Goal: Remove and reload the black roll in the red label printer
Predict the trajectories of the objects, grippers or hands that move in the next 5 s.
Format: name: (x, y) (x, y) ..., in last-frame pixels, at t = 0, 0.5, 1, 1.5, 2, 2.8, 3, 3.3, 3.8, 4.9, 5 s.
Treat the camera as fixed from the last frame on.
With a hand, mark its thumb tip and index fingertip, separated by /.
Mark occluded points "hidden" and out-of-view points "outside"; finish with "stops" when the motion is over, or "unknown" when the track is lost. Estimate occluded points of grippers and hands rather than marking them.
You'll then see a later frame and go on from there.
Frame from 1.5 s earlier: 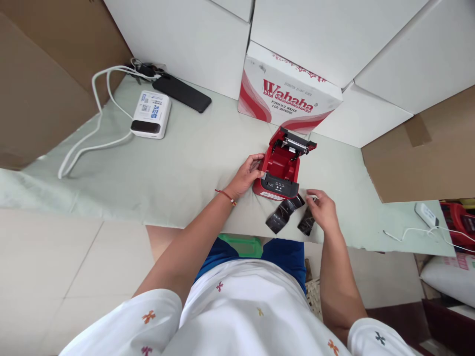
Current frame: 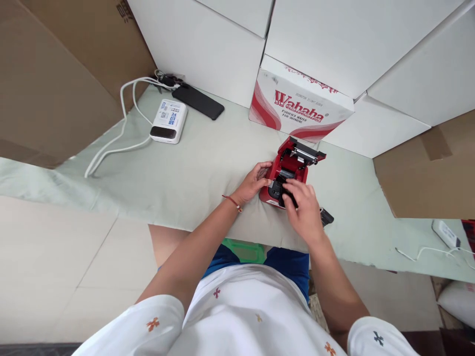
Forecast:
black roll with white core: (326, 218) (326, 218) (326, 218) (326, 218) (326, 218) (326, 218) (326, 218) (326, 218) (326, 218) (310, 208) (300, 195)
black roll with white core: (286, 179) (292, 180) (294, 194) (293, 194) (287, 196) (287, 196) (287, 196) (282, 187) (311, 219) (280, 233) (280, 233)
left hand: (271, 182)/(272, 166) (278, 155)/(278, 141) (273, 168)/(284, 178) (278, 177)/(282, 182) (274, 184)/(274, 158) (272, 183)/(270, 159) (271, 182)/(269, 162) stops
right hand: (284, 195)/(278, 184) (278, 217)/(278, 195) (279, 217)/(277, 197) (280, 217)/(277, 197) (272, 229)/(265, 211) (283, 220)/(275, 208) (297, 181)/(291, 176) (284, 178)/(282, 171) (317, 209)/(315, 206) (315, 213)/(306, 203) (301, 194)/(296, 186)

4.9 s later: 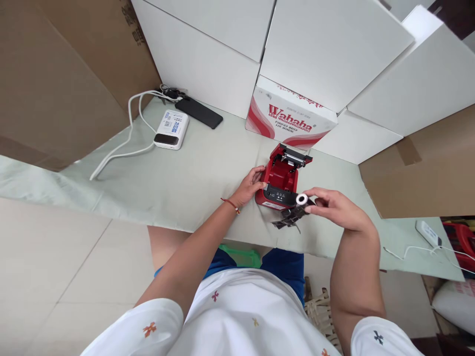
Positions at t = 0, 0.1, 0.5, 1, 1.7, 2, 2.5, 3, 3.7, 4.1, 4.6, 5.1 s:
black roll with white core: (301, 205) (293, 194) (277, 187) (279, 183) (282, 185) (282, 194) (281, 195) (280, 194) (279, 186) (279, 186) (309, 215) (302, 237)
left hand: (266, 185)/(266, 170) (266, 185)/(266, 169) (266, 185)/(267, 169) (266, 185)/(266, 169) (280, 150)/(282, 154) (270, 171)/(276, 179) (271, 179)/(274, 182) (268, 185)/(264, 160) (267, 183)/(264, 166) (267, 184)/(264, 170) stops
right hand: (306, 210)/(299, 202) (294, 194)/(289, 187) (279, 180)/(275, 172) (276, 217)/(268, 202) (278, 216)/(272, 201) (279, 216)/(273, 202) (279, 216)/(272, 203) (278, 216)/(271, 202) (297, 191)/(292, 185) (279, 182)/(277, 177) (314, 213)/(314, 210) (295, 216)/(293, 211)

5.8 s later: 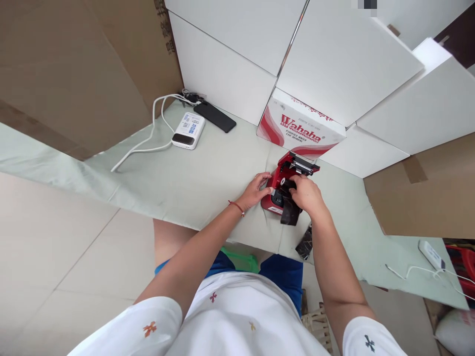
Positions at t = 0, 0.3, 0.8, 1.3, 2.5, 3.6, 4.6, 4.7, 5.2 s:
black roll with white core: (305, 243) (305, 243) (305, 243) (305, 243) (305, 243) (305, 243) (308, 238) (307, 239) (319, 225)
black roll with white core: (289, 195) (284, 193) (288, 190) (291, 190) (288, 203) (285, 194) (309, 220) stops
left hand: (273, 189)/(272, 178) (273, 189)/(272, 178) (272, 189)/(271, 178) (288, 159)/(289, 152) (275, 191)/(280, 168) (270, 189)/(271, 179) stops
right hand: (293, 189)/(288, 181) (289, 187)/(286, 179) (283, 224)/(283, 204) (281, 224)/(286, 204) (281, 224)/(286, 204) (287, 188)/(285, 182) (319, 226)/(317, 221) (316, 230)/(313, 224) (324, 227)/(314, 218)

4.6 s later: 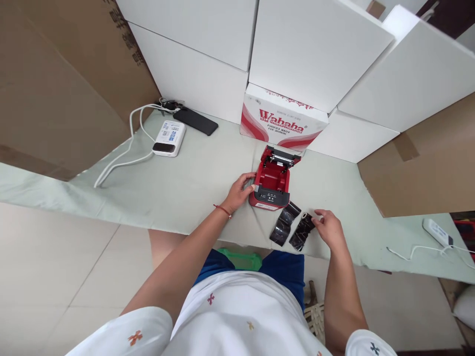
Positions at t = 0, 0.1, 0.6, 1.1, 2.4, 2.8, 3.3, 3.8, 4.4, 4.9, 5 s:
black roll with white core: (303, 230) (302, 231) (303, 215) (270, 183) (272, 186) (272, 195) (270, 195) (270, 195) (270, 196) (271, 187) (271, 187)
left hand: (255, 186)/(256, 177) (255, 186)/(256, 177) (255, 185)/(256, 177) (256, 186)/(257, 177) (264, 153)/(264, 145) (263, 163)/(269, 172) (262, 183)/(267, 180) (261, 181)/(268, 182) (259, 187)/(267, 176) (258, 187)/(256, 164) (257, 186)/(257, 167)
right hand: (312, 217)/(311, 212) (310, 221)/(307, 215) (307, 217)/(299, 209) (272, 180)/(270, 173) (274, 214)/(265, 203) (273, 214)/(265, 201) (273, 214)/(265, 201) (273, 214)/(266, 201) (272, 215)/(265, 201) (273, 214)/(265, 202) (273, 211)/(267, 203)

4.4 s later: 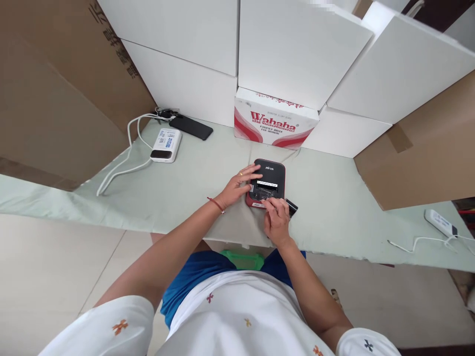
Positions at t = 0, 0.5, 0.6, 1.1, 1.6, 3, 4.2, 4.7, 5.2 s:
black roll with white core: (266, 194) (266, 185) (265, 185) (268, 185) (279, 189) (305, 225) stops
black roll with white core: (292, 209) (292, 209) (292, 209) (292, 209) (292, 209) (271, 189) (266, 183) (265, 185) (266, 194)
left hand: (254, 186)/(261, 174) (253, 186)/(251, 164) (252, 185)/(252, 167) (252, 185)/(253, 174) (252, 185)/(253, 174) (251, 184)/(252, 176) (250, 178)/(250, 168) (258, 154)/(264, 156) (254, 181)/(263, 182)
right hand: (268, 213)/(260, 199) (268, 211)/(260, 200) (268, 208)/(261, 201) (269, 180)/(266, 176) (280, 190)/(281, 185) (273, 182)/(270, 174) (268, 214)/(263, 198) stops

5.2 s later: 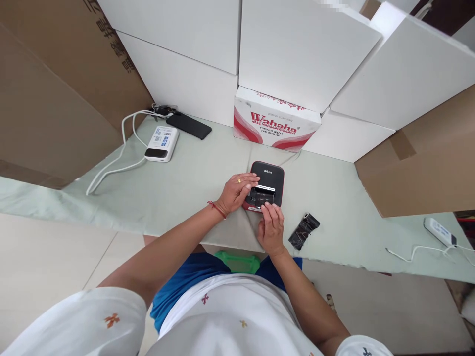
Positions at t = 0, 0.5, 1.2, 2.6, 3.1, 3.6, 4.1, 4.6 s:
black roll with white core: (304, 230) (304, 230) (304, 230) (304, 230) (302, 236) (272, 196) (263, 188) (261, 190)
black roll with white core: (263, 198) (262, 202) (262, 236) stops
left hand: (251, 186)/(260, 187) (249, 192)/(253, 168) (245, 186)/(245, 175) (244, 193)/(247, 189) stops
right hand: (264, 222)/(261, 206) (265, 224)/(262, 206) (272, 214)/(267, 204) (295, 212)/(297, 208) (308, 229)/(305, 221) (275, 193)/(272, 184) (265, 184)/(260, 177) (267, 220)/(258, 212)

